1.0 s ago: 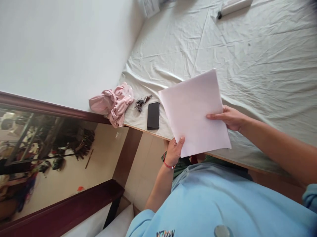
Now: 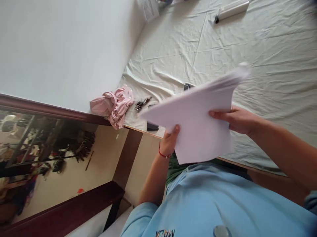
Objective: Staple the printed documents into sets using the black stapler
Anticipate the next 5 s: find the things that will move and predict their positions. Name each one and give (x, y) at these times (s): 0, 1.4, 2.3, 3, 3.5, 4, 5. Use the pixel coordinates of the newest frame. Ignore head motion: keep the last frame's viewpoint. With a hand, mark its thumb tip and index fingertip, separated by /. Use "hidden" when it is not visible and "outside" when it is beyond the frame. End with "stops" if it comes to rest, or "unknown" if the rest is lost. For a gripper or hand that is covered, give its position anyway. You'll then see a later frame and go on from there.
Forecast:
stack of printed white documents: (201, 122) (207, 128) (206, 125) stops
left hand: (178, 124)/(179, 122) (195, 151)/(198, 160) (192, 151)/(194, 164) stops
right hand: (210, 112)/(204, 113) (213, 115)/(214, 121) (214, 94)/(220, 95) (217, 93)/(218, 93) (217, 93)/(220, 93) (215, 95)/(217, 93) (233, 94)/(232, 93)

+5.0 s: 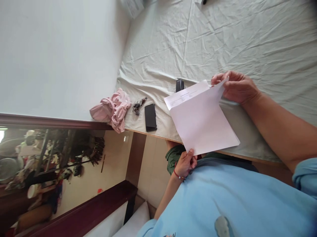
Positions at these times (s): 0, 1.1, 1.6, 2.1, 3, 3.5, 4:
right hand: (224, 84)/(225, 83) (228, 95)/(215, 101) (209, 84)/(215, 81) (210, 86)/(215, 86) unknown

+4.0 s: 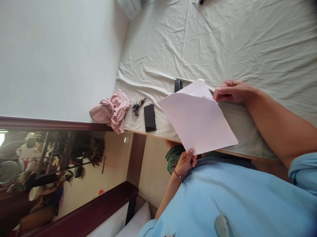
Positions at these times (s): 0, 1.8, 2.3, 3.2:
right hand: (216, 89)/(215, 100) (206, 85)/(210, 87) (206, 90)/(214, 89) (207, 89)/(212, 82)

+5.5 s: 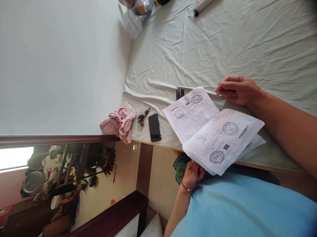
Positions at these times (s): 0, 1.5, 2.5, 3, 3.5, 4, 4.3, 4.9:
left hand: (199, 158)/(201, 175) (201, 158)/(204, 173) (199, 158)/(202, 171) (200, 161)/(204, 168) stops
right hand: (220, 86)/(222, 89) (209, 97)/(212, 92) (219, 98)/(222, 94) (239, 127)/(238, 126) (213, 100)/(218, 97) (206, 100)/(215, 89) (212, 96)/(222, 91) (218, 89)/(217, 99)

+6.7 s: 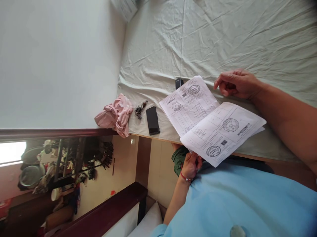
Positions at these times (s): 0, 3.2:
stack of printed white documents: (204, 120) (194, 120)

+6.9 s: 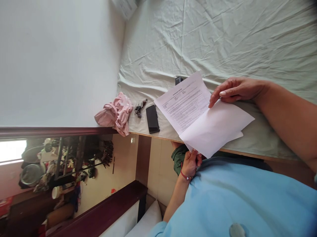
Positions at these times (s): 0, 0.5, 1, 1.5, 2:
right hand: (219, 96)/(211, 103) (218, 93)/(207, 96) (231, 62)/(221, 69) (223, 73)/(213, 81) (223, 72)/(211, 83)

